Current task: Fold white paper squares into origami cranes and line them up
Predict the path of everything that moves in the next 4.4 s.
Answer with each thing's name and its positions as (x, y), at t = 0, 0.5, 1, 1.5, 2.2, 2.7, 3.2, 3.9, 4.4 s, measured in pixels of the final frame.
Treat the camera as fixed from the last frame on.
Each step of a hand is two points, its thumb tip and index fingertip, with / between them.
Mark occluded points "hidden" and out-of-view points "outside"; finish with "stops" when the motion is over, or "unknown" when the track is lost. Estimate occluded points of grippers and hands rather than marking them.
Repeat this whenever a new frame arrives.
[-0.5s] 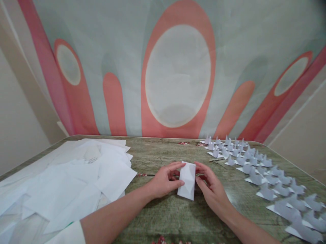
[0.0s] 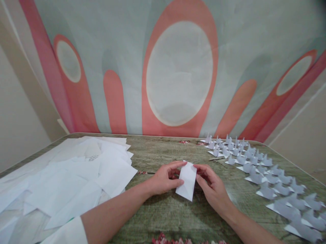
left hand: (186, 185)/(188, 164) (186, 183)/(187, 163) (186, 182)/(187, 164) (185, 179)/(187, 164) (185, 180)/(187, 163) (186, 185)/(188, 165) (185, 177)/(187, 171) (186, 182)/(186, 173) (186, 183)/(188, 175)
right hand: (197, 175)/(195, 168) (196, 178)/(195, 169) (196, 178)/(194, 169) (195, 179)/(194, 170) (195, 179)/(193, 169) (194, 180)/(191, 174) (195, 178)/(192, 173) (195, 177)/(193, 174) (194, 178)/(192, 177)

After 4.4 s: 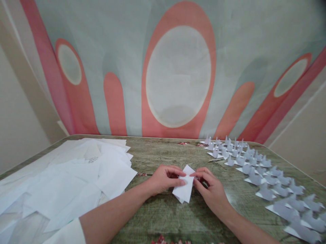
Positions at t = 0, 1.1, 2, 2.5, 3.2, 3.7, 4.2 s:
folded white origami paper: (185, 184) (186, 185) (182, 179) (182, 178) (187, 181) (189, 177) (188, 176)
left hand: (186, 185)/(187, 177) (186, 184)/(187, 179) (182, 171)/(180, 174) (182, 171)/(182, 174) (187, 179)/(186, 174) (184, 176)/(185, 172) (184, 176)/(183, 176)

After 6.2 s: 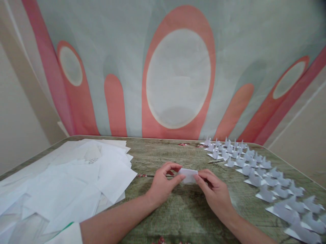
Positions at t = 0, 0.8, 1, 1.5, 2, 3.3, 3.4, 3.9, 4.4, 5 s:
folded white origami paper: (188, 176) (190, 178) (189, 180) (188, 182) (188, 182) (191, 182) (191, 183) (189, 184) (189, 186) (189, 187)
left hand: (184, 177)/(183, 171) (185, 178)/(187, 172) (186, 180)/(188, 174) (186, 181)/(188, 179) (186, 181)/(187, 180) (187, 186)/(190, 182) (188, 185)/(190, 183) stops
right hand: (197, 178)/(195, 181) (195, 181)/(194, 181) (195, 182)/(193, 183) (195, 183)/(191, 183) (195, 184)/(190, 182) (195, 185)/(191, 183) (194, 185)/(191, 184) (194, 189)/(188, 187) stops

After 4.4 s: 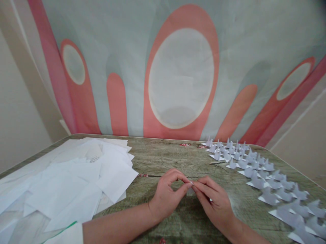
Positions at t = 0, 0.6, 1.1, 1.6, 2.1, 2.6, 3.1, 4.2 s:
folded white origami paper: (191, 187) (191, 188) (191, 189) (192, 189) (193, 193) (193, 195) (191, 188) (189, 186)
left hand: (191, 185)/(189, 186) (191, 184)/(190, 185) (191, 184)/(190, 186) (190, 184)/(188, 179) (193, 187)/(192, 189) (192, 187)/(190, 190) (190, 186)/(189, 189) (184, 180)/(186, 175)
right hand: (197, 190)/(189, 186) (197, 189)/(190, 186) (197, 188)/(190, 185) (195, 186)/(190, 184) (195, 184)/(194, 188) (194, 184)/(193, 189) stops

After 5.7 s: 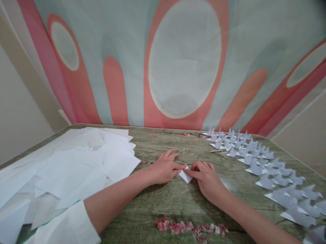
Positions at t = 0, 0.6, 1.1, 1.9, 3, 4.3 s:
left hand: (182, 171)/(188, 168) (183, 172)/(188, 168) (182, 172)/(188, 168) (180, 171)/(187, 168) (177, 169)/(187, 168) (183, 175)/(187, 174)
right hand: (195, 174)/(184, 173) (197, 179)/(185, 176) (196, 187)/(187, 183) (202, 172)/(192, 166) (197, 178)/(191, 176) (194, 177)/(190, 178)

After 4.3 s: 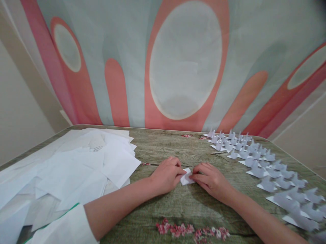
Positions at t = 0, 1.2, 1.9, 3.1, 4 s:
left hand: (183, 177)/(188, 176) (179, 188)/(186, 185) (185, 200)/(187, 185) stops
right hand: (195, 179)/(190, 180) (192, 177)/(191, 181) (191, 177)/(192, 179) (191, 174)/(193, 174) (196, 186)/(189, 182)

